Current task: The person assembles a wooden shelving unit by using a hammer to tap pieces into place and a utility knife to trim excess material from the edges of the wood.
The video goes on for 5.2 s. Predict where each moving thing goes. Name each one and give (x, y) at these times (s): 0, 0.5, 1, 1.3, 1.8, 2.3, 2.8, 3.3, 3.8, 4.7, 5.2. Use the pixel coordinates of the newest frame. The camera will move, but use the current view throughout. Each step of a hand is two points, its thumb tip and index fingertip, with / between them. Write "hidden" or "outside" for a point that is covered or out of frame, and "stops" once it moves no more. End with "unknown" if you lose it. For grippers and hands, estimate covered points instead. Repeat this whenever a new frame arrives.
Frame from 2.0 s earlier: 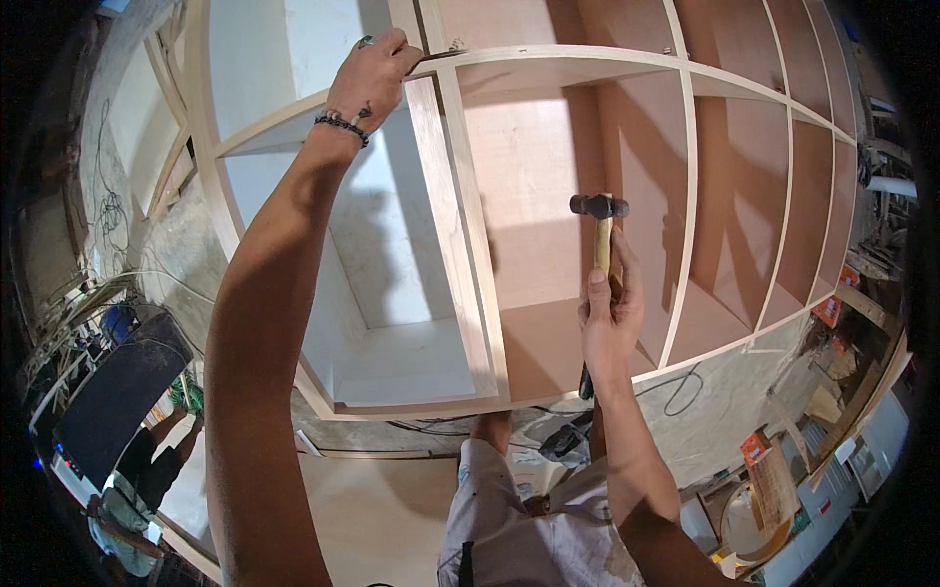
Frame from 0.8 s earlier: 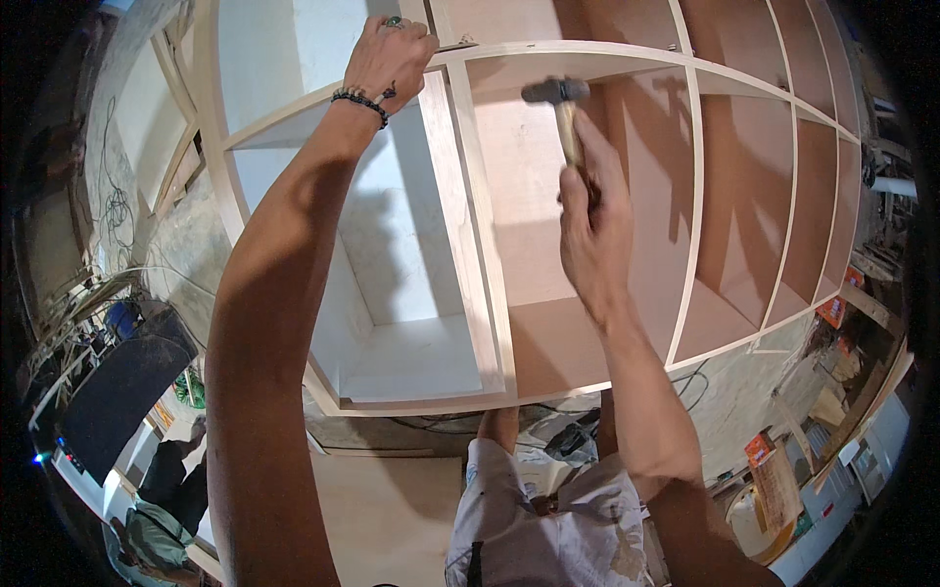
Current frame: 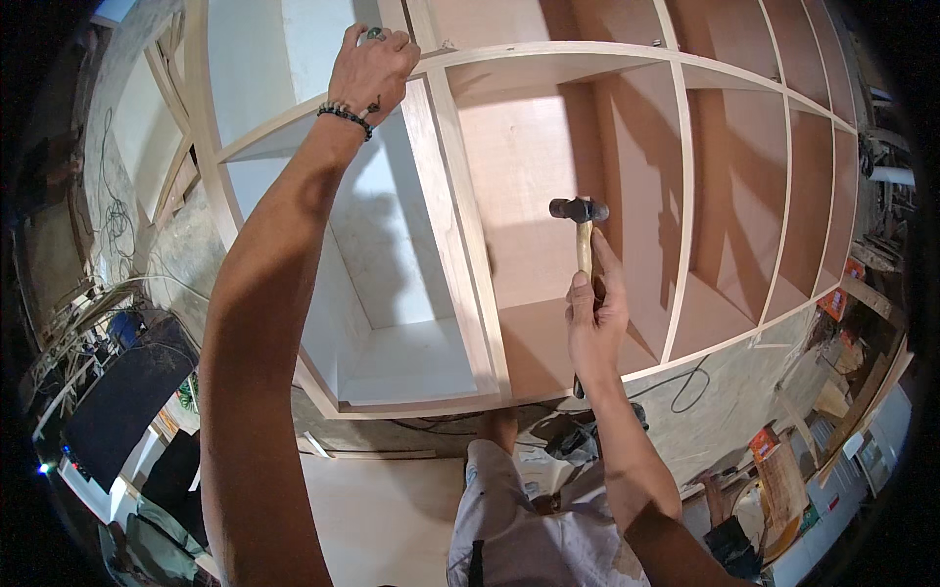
hammer with wooden handle: (585, 255) (487, 83) (442, 49) (443, 52) (601, 328) (666, 492) (706, 452) (807, 485) (719, 574) outside outside
flat metal blade: (433, 53) (432, 53) (429, 58) (433, 57) (439, 56) (242, 252) (415, 533) (425, 496) (438, 449) (740, 454) (790, 465)
left hand: (388, 62)/(405, 59) (395, 58)/(405, 61) (401, 60)/(410, 61) (406, 60)/(412, 62) (398, 61)/(407, 64) (243, 277)/(247, 284) (424, 545)/(420, 541) (447, 515)/(445, 519) (442, 456)/(421, 456) (736, 460)/(732, 459) (788, 469)/(782, 467)
right hand: (580, 276)/(590, 239) (503, 116)/(491, 68) (469, 80)/(449, 44) (480, 90)/(458, 55) (595, 346)/(604, 317) (654, 488)/(655, 490) (699, 437)/(692, 443) (796, 485)/(795, 476) (711, 574)/(710, 564) outside outside

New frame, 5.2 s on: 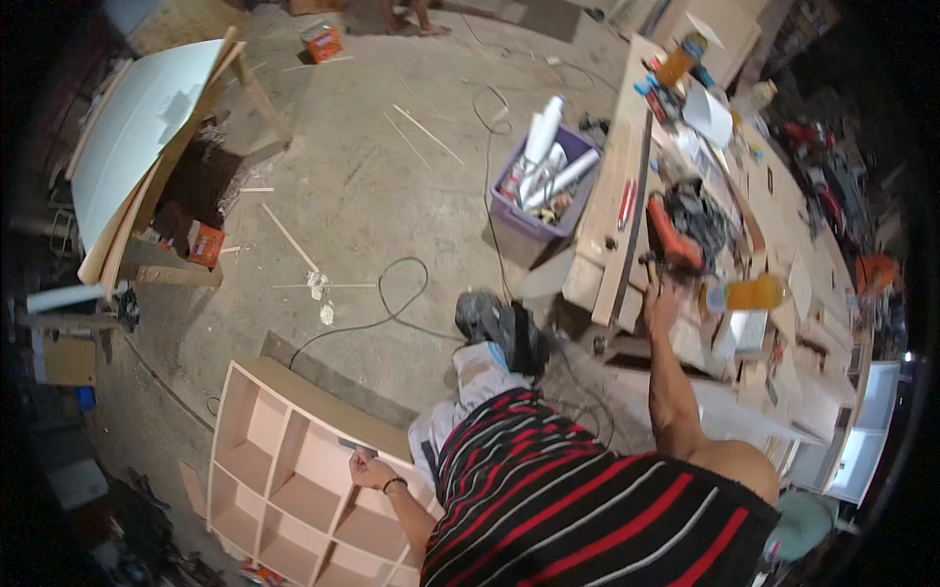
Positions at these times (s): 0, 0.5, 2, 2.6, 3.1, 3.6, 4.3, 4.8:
hammer with wooden handle: (652, 277) (657, 312) stops
flat metal blade: (354, 446) (331, 349) (620, 140) (558, 252) (457, 287) (464, 299) (451, 326) (472, 355)
red utility knife: (626, 204) (626, 204) (626, 204) (626, 204) (630, 224) (648, 207) (626, 231) (638, 215)
left hand: (357, 448)/(364, 450) (338, 356)/(344, 357) (614, 138)/(613, 145) (614, 211)/(631, 224) (624, 220)/(634, 229) (640, 210)/(653, 214) (617, 227)/(625, 232) (622, 221)/(628, 217)
right hand: (650, 286)/(666, 276) (525, 294)/(534, 285) (596, 144)/(598, 153) (541, 244)/(537, 245) (444, 270)/(438, 270) (457, 288)/(452, 288) (441, 312)/(438, 312) (456, 340)/(453, 334)

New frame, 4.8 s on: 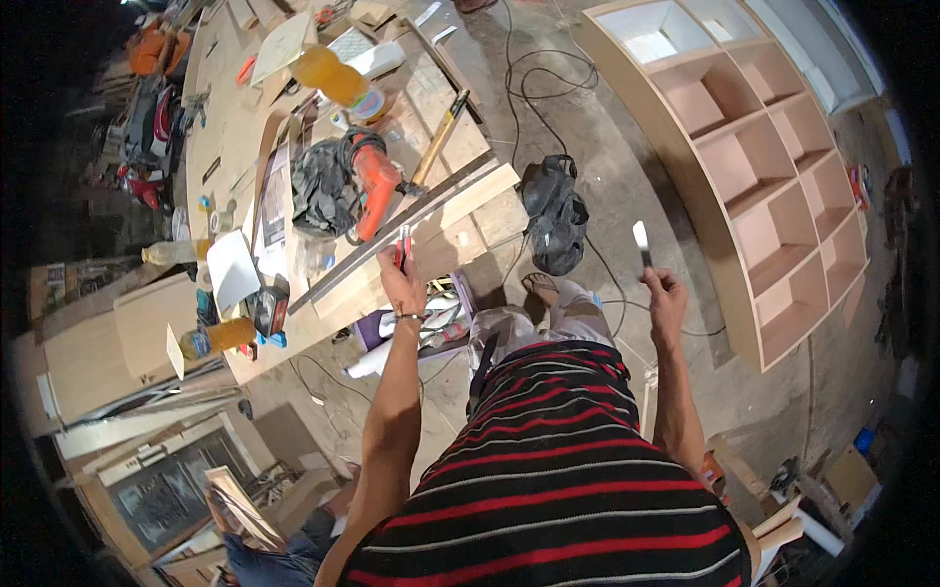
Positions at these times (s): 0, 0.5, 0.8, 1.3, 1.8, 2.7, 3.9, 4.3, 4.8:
hammer with wooden handle: (439, 142) (439, 142) (439, 142) (437, 162) (499, 254) (648, 500) (826, 459) (896, 358) (907, 317)
flat metal blade: (643, 247) (430, 254) (401, 276) hidden hidden (756, 346) (844, 309) (854, 299) (872, 259)
red utility knife: (402, 252) (399, 309) (379, 310) (363, 406) (395, 374) (766, 363) (856, 318) (865, 307) (881, 265)
left hand: (413, 254)/(402, 253) (432, 280)/(434, 278) (412, 281)/(411, 285) (383, 384)/(388, 390) (410, 361)/(408, 370) (753, 354)/(746, 351) (842, 316)/(841, 319) (855, 306)/(851, 310) (874, 265)/(871, 267)
right hand: (649, 270)/(644, 276) (448, 273)/(448, 277) (425, 289)/(430, 290) (440, 152)/(437, 149) (515, 265)/(532, 252) (648, 491)/(643, 490) (828, 443)/(824, 443) (894, 355)/(892, 353) (905, 317)/(904, 318)

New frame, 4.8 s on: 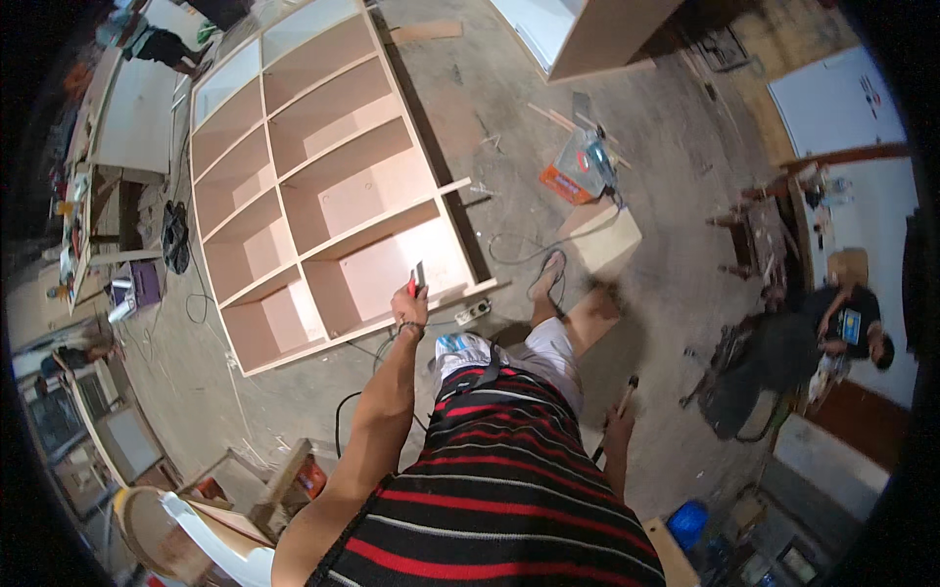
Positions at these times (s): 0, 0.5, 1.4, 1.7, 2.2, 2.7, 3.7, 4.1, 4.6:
hammer with wooden handle: (623, 406) (661, 289) (545, 11) (460, 1) (445, 13) (423, 11) (371, 43) stops
flat metal blade: (420, 276) (431, 274) (374, 95) (364, 61) (374, 66) stops
red utility knife: (411, 289) (429, 289) (373, 110) (366, 71) (376, 72) (379, 72) (380, 65) stops
left hand: (426, 288)/(418, 290) (443, 279)/(442, 287) (380, 100)/(379, 105) (368, 70)/(364, 69) (377, 73)/(370, 69) (380, 75)/(372, 70) (376, 70)/(374, 69) stops
right hand: (611, 403)/(611, 405) (650, 301)/(652, 303) (553, 27)/(557, 32) (473, 9)/(478, 12) (459, 18)/(461, 19) (436, 14)/(439, 17) (388, 45)/(385, 43) stops

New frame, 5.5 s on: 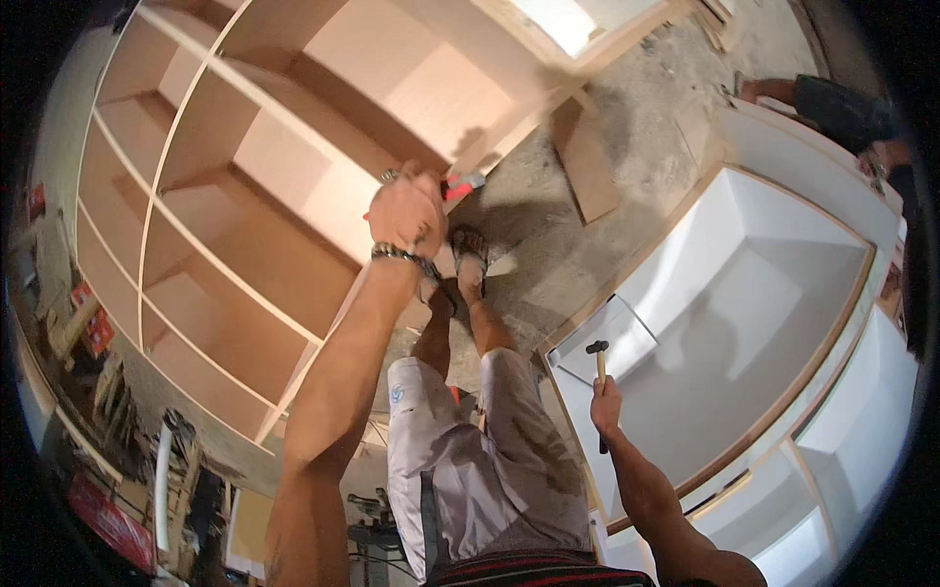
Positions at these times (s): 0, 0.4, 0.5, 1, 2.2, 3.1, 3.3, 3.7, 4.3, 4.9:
hammer with wooden handle: (601, 373) (628, 325) (645, 298) (664, 243) (610, 79) (661, 268) (648, 263) (493, 338) (304, 435) (279, 448)
flat metal blade: (464, 169) (541, 98) (548, 88) (542, 96) (538, 95) (387, 296) (364, 332) (330, 387) (276, 397) (281, 394)
red utility knife: (455, 188) (521, 111) (527, 105) (529, 110) (541, 115) (589, 118) (399, 289) (335, 406) (276, 406) (286, 403)
left hand: (425, 193)/(426, 189) (519, 113)/(517, 107) (528, 105)/(525, 99) (523, 111)/(529, 99) (523, 114)/(529, 102) (559, 129)/(554, 111) (403, 290)/(388, 268) (335, 407)/(324, 397) (273, 403)/(268, 400) (280, 399)/(277, 399)
right hand: (596, 376)/(599, 382) (619, 336)/(612, 344) (636, 308)/(629, 316) (655, 264)/(647, 268) (598, 125)/(602, 108) (663, 270)/(659, 275) (656, 262)/(651, 272) (551, 303)/(549, 304) (364, 404)/(371, 399) (334, 411)/(344, 406)

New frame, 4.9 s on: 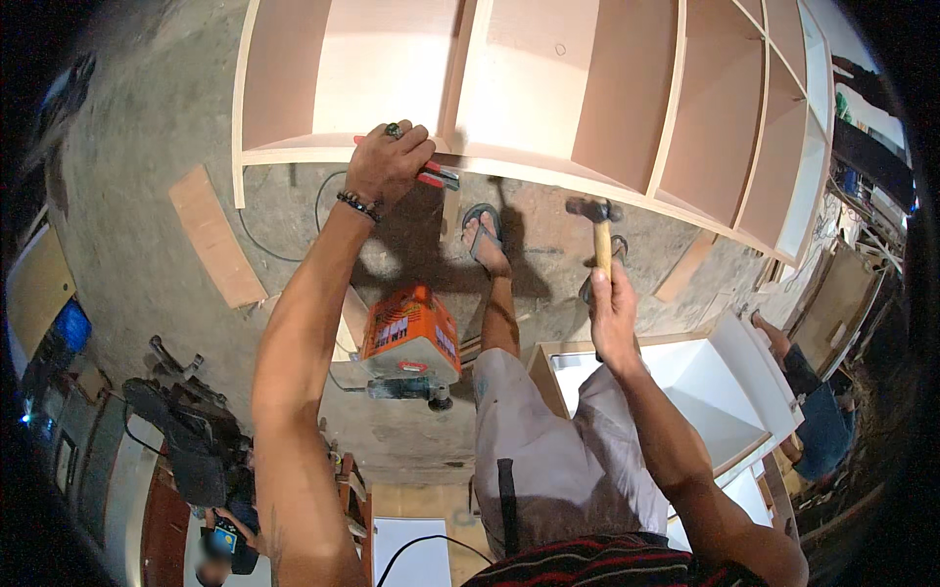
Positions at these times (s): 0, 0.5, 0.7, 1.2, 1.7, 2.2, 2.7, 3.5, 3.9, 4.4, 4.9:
hammer with wooden handle: (604, 254) (485, 195) (481, 193) (575, 239) (695, 405) (755, 515) (667, 550) (688, 570) (688, 570) hidden hidden
flat metal blade: (445, 156) (448, 154) (449, 154) (445, 159) (411, 138) (736, 333) (825, 348) (837, 483) (819, 495) (826, 461) (841, 453)
red utility knife: (429, 173) (438, 174) (438, 178) (428, 177) (360, 186) (723, 349) (840, 345) (823, 498) (829, 492) (838, 440) (885, 424)
left hand: (420, 157)/(421, 153) (431, 159)/(428, 152) (431, 158)/(429, 153) (418, 161)/(415, 158) (400, 178)/(384, 177) (720, 351)/(709, 351) (820, 355)/(818, 350) (828, 493)/(823, 489) (830, 494)/(826, 486) (852, 440)/(851, 419) unknown
right hand: (597, 271)/(589, 272) (514, 205)/(525, 189) (513, 207)/(523, 192) (566, 255)/(569, 249) (662, 386)/(657, 394) (733, 468)/(720, 463) (652, 521)/(643, 520) (797, 516)/(794, 508) (816, 497)/(811, 495) (814, 474)/(808, 474) (823, 470)/(817, 469)

